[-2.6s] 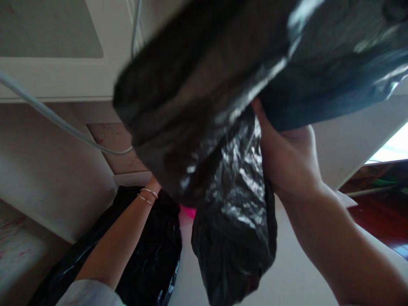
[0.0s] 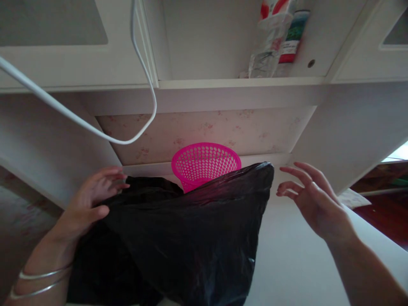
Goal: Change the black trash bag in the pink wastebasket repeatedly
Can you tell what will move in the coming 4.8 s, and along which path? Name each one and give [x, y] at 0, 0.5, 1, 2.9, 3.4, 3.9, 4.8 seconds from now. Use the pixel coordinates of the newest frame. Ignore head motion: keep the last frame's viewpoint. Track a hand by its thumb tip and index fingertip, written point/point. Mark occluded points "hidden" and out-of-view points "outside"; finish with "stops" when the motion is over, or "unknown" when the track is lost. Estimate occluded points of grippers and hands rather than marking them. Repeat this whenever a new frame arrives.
black trash bag: [203, 235] [201, 231] [217, 231] [206, 237] [209, 238] [208, 235] [211, 259]
right hand: [303, 182]/[296, 165] [253, 177]/[257, 179] [313, 181]/[336, 183] [289, 200]/[275, 186] [288, 199]/[280, 188] [308, 200]/[297, 178] [233, 213]/[238, 226]

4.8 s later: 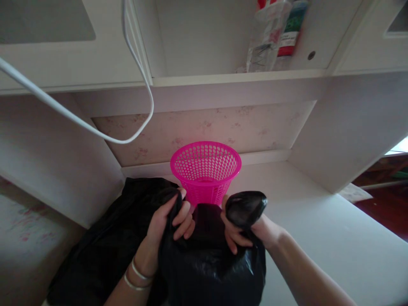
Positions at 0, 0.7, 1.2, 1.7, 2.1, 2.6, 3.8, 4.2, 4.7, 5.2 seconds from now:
black trash bag: [212, 262] [217, 258] [219, 258] [221, 262] [222, 266] [221, 258] [223, 264] [221, 263] [223, 276] [228, 273]
left hand: [183, 197]/[184, 203] [191, 209]/[185, 196] [192, 181]/[185, 197] [218, 194]/[206, 185] [227, 230]/[227, 186] [217, 218]/[223, 214] [220, 213]/[224, 219] [217, 208]/[216, 212] [223, 225]/[225, 229] [220, 250]/[231, 248]
right hand: [234, 213]/[239, 226] [240, 207]/[228, 223] [247, 205]/[245, 234] [247, 199]/[214, 197] [217, 208]/[210, 206] [229, 190]/[221, 183] [230, 186]/[230, 202] [237, 220]/[232, 228] [221, 235]/[215, 213] [225, 222]/[228, 235]

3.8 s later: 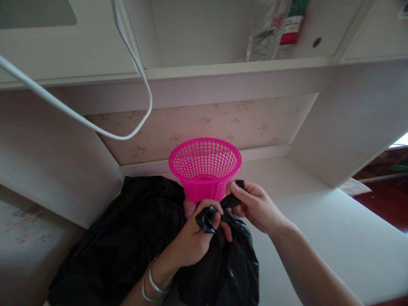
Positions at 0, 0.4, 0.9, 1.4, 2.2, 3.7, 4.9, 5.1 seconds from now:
black trash bag: [223, 265] [221, 266] [223, 277] [229, 273] [226, 262] [225, 251] [219, 263] [220, 269]
left hand: [220, 212]/[224, 218] [216, 207]/[216, 211] [222, 225]/[225, 229] [221, 250]/[232, 248] [209, 245]/[219, 243] [199, 244]/[210, 240] [227, 204]/[225, 220] [233, 204]/[230, 217]
right hand: [230, 184]/[230, 201] [237, 220]/[233, 228] [221, 235]/[215, 212] [225, 221]/[228, 234] [224, 226]/[226, 225] [248, 182]/[246, 189] [219, 241]/[219, 208] [220, 231]/[223, 235]

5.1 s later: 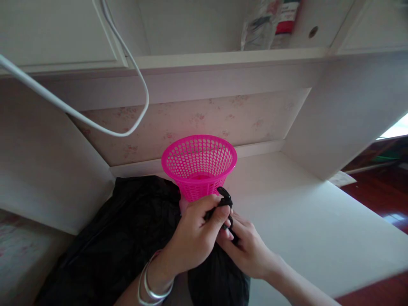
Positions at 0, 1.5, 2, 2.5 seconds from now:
black trash bag: [218, 272] [281, 200] stops
left hand: [230, 205]/[227, 218] [171, 238]/[171, 241] [165, 236]/[162, 234] [191, 269]/[199, 262]
right hand: [216, 232]/[220, 236] [282, 166]/[281, 163] [299, 205]/[305, 208] [199, 229]/[200, 220]

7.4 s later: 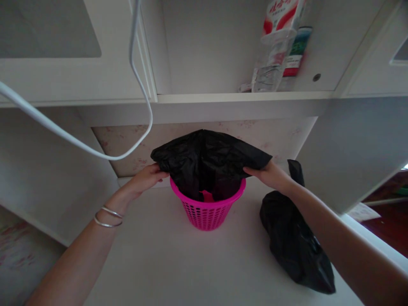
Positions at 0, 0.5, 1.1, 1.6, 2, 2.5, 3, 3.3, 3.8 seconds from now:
black trash bag: [206, 162] [206, 167] [203, 168] [200, 186] [202, 189] [206, 191] [206, 202] [216, 244] [216, 263]
pink plastic wastebasket: [207, 205] [207, 205] [207, 205] [207, 205] [207, 205] [207, 205] [206, 209] [207, 223] [211, 257]
left hand: [171, 174]/[174, 173] [170, 161]/[171, 168] [178, 171]/[175, 150] [187, 210]/[192, 209] [198, 244]/[199, 244] [170, 169]/[166, 166] [177, 182]/[177, 182] [166, 222]/[163, 237] [165, 215]/[164, 224]
right hand: [244, 168]/[242, 160] [241, 172]/[239, 156] [246, 197]/[236, 201] [246, 213]/[243, 219] [253, 206]/[250, 206] [245, 176]/[240, 177] [242, 191]/[232, 177] [261, 211]/[242, 195] [246, 191]/[240, 188]

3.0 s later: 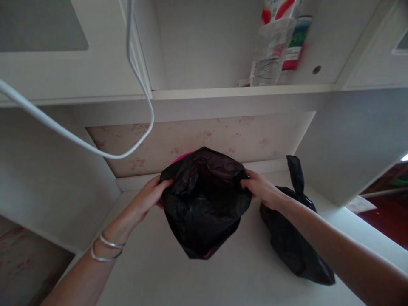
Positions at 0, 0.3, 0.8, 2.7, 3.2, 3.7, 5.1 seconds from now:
black trash bag: [205, 200] [217, 243] [217, 261] [220, 248] [218, 248] [214, 256] [210, 260]
pink plastic wastebasket: [205, 208] [207, 222] [212, 257] hidden hidden hidden hidden
left hand: [175, 181]/[175, 181] [165, 222]/[163, 237] [164, 215]/[164, 224] unknown
right hand: [242, 187]/[231, 174] [261, 207]/[241, 192] [246, 188]/[240, 185] [226, 181]/[226, 186] [235, 179]/[233, 182] [232, 195]/[222, 183] [228, 197]/[221, 185]

